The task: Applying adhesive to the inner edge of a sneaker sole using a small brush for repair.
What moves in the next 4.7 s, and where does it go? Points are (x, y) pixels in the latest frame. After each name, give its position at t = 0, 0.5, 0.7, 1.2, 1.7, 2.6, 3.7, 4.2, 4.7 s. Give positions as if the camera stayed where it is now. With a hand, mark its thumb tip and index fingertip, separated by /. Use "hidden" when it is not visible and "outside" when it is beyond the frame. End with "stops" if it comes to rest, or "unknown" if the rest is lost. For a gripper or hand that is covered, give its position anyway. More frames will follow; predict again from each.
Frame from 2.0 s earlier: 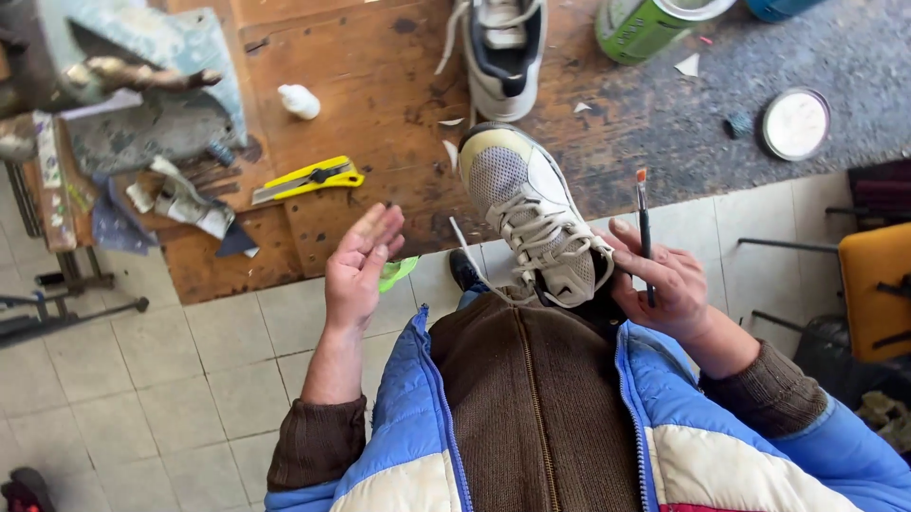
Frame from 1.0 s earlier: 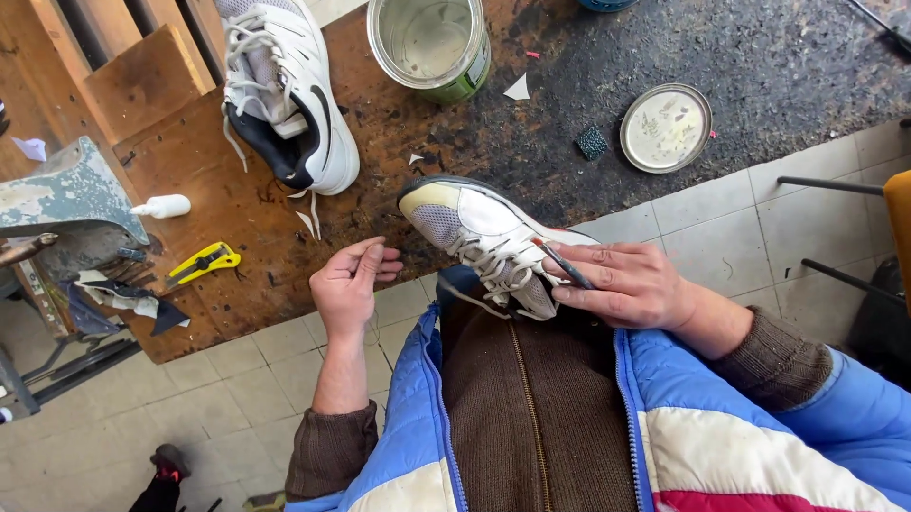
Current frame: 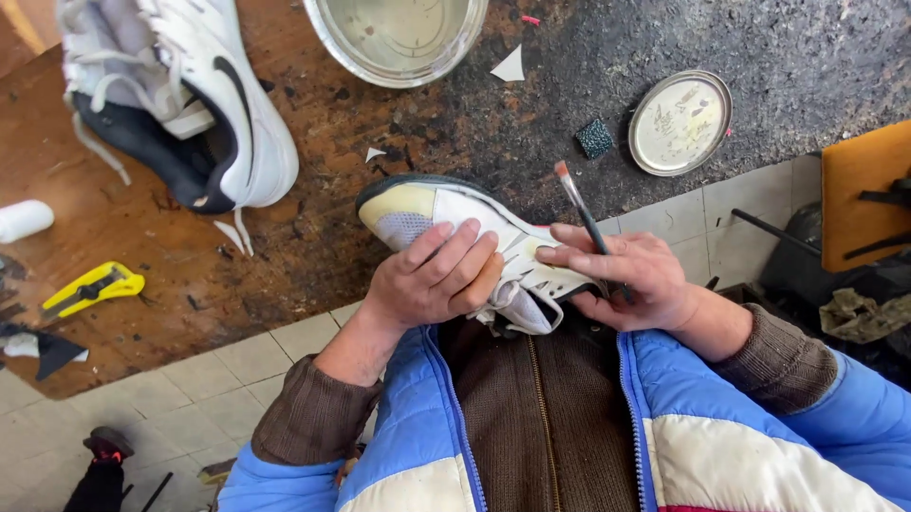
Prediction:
white sneaker with yellowed toe cap: (491, 249) (484, 232) (483, 240) (459, 240) (468, 246) (463, 249) (458, 248) (456, 250) (461, 241)
small dark-handled brush: (589, 225) (596, 180) (647, 215) (497, 199) (517, 200) outside hidden hidden (700, 209)
left hand: (486, 278)/(500, 260) (482, 249)/(488, 243) (482, 251)/(485, 251) (467, 275)/(480, 257) (463, 281)/(477, 264) (460, 269)/(465, 266) (453, 278)/(463, 266) (452, 273)/(461, 262) (456, 260)/(463, 257)
right hand: (570, 299)/(566, 269) (597, 257)/(576, 214) (619, 238)/(602, 202) (465, 191)/(451, 166) (480, 179)/(469, 175) outside unknown

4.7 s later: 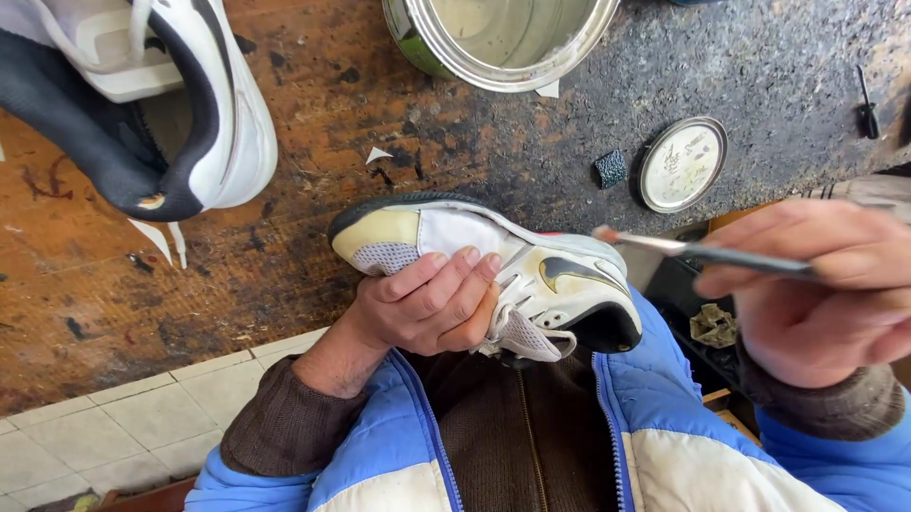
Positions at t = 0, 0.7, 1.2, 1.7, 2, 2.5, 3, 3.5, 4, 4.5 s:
white sneaker with yellowed toe cap: (492, 270) (475, 258) stops
small dark-handled brush: (747, 260) (602, 268) (584, 285) (595, 293) (591, 289) (593, 290) (600, 307) (594, 311) (594, 313) (591, 304)
left hand: (487, 293)/(493, 288) (482, 274)/(487, 277) (483, 286)/(489, 281) (483, 283)/(490, 283) (484, 284)/(492, 282) (483, 289)/(493, 283) (482, 290)/(491, 284) (482, 289)/(492, 285) (484, 288)/(492, 285) (483, 295)/(492, 286)
right hand: outside/(804, 273) (624, 281)/(600, 266) (592, 305)/(579, 283) (609, 313)/(592, 289) (606, 310)/(587, 286) (614, 318)/(595, 290) (616, 352)/(602, 311) (602, 362)/(593, 316) (596, 369)/(595, 317) (598, 345)/(591, 305)

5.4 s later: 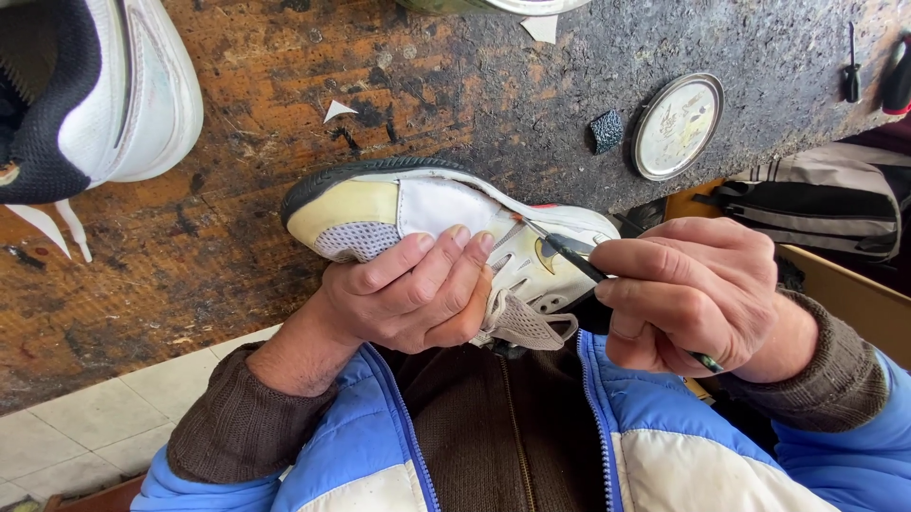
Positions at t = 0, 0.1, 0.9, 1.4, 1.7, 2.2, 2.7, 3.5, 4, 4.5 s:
white sneaker with yellowed toe cap: (468, 247) (468, 246) (472, 250) (472, 248) (474, 248) (474, 250) (484, 256) stops
small dark-handled brush: (612, 286) (600, 283) (602, 268) (590, 267) (595, 276) (575, 259) (767, 250) outside outside (830, 157)
right hand: (618, 333)/(613, 288) (614, 330)/(606, 286) (615, 297)/(604, 271) (612, 309)/(594, 272) (612, 324)/(595, 279) (607, 321)/(580, 269) (868, 294)/(817, 263) outside outside outside/(751, 251)

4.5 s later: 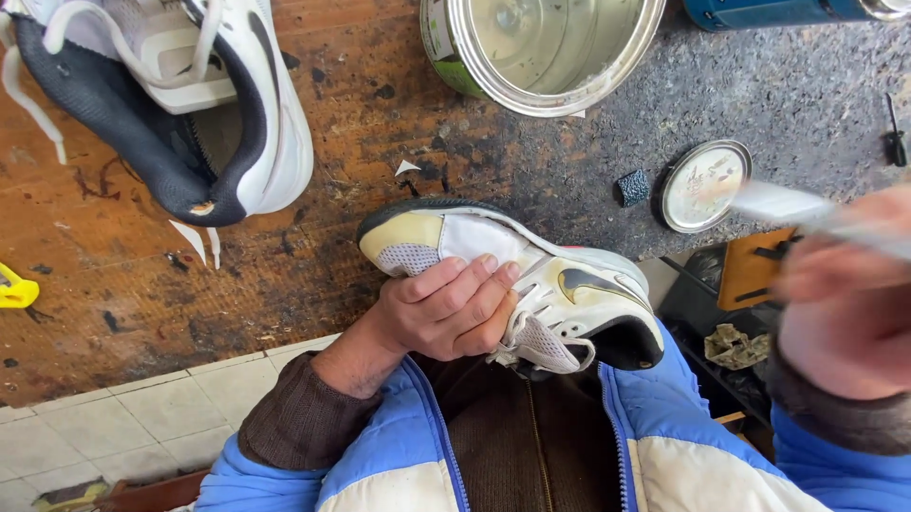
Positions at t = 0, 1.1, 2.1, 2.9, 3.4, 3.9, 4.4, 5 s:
small dark-handled brush: (826, 218) (570, 254) (569, 258) (559, 252) (556, 252) (553, 264) (549, 272) (571, 272)
right hand: (909, 334)/(764, 298) (605, 273)/(583, 253) (602, 274)/(577, 260) (601, 269)/(569, 254) (593, 270)/(565, 253) (590, 299)/(563, 268) (583, 304)/(556, 277) (598, 298)/(575, 275)

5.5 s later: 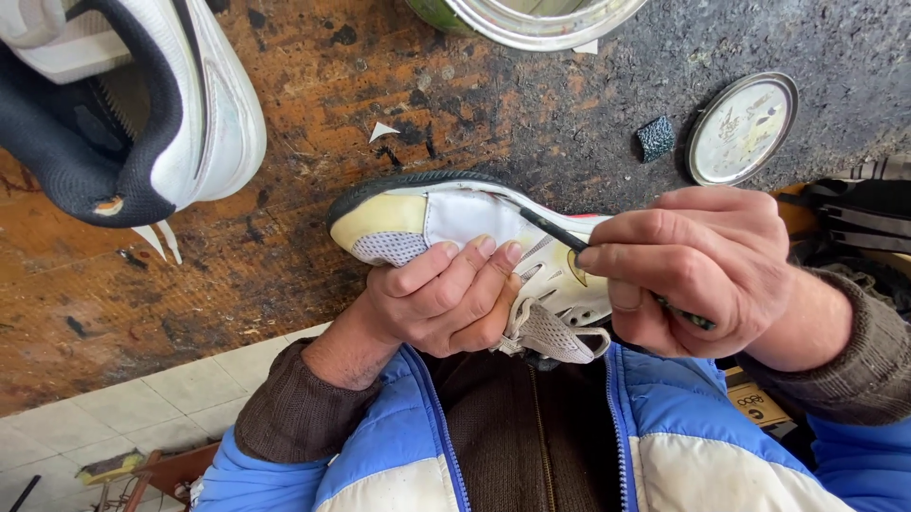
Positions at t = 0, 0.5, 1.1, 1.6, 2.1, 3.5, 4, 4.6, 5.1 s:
small dark-handled brush: (598, 256) (839, 65) outside outside (769, 235) (606, 241) (602, 245) (612, 244) (614, 247)
left hand: (516, 280)/(514, 280) (503, 291)/(505, 290) (503, 305)/(509, 291) (507, 301)/(512, 292) (504, 285)/(505, 287) stops
right hand: (622, 284)/(591, 254) outside outside outside outside/(827, 259) (653, 260)/(620, 242) (648, 274)/(614, 247) (648, 267)/(619, 243) (650, 272)/(622, 247)

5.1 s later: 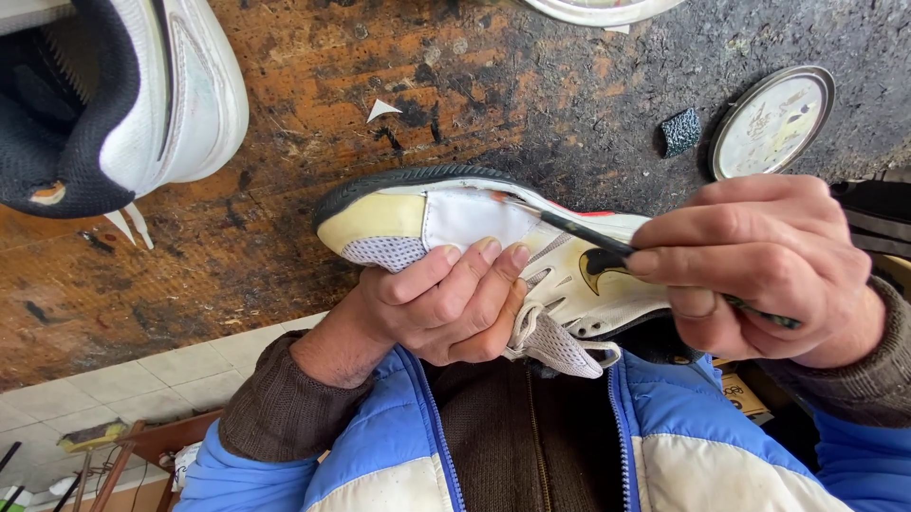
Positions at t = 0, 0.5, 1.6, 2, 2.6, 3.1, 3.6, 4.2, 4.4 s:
white sneaker with yellowed toe cap: (510, 257) (509, 257) (512, 258) (511, 259) (515, 260) (510, 261) (520, 265) (523, 280) (521, 275)
small dark-handled brush: (641, 256) (639, 262) (665, 271) (667, 277) (671, 286) (586, 265) (713, 278) outside outside
left hand: (520, 288)/(518, 288) (520, 283)/(518, 289) (522, 285)/(519, 290) (522, 288)/(518, 291) (523, 290)/(518, 292) (520, 290)/(517, 292) (523, 287)/(514, 294) (519, 309)/(520, 301) (518, 313)/(519, 299)
right hand: (680, 288)/(648, 257) (679, 295)/(648, 261) (705, 301)/(671, 269) (702, 304)/(664, 278) (706, 314)/(671, 282) (622, 298)/(586, 260) (804, 256)/(775, 315) unknown

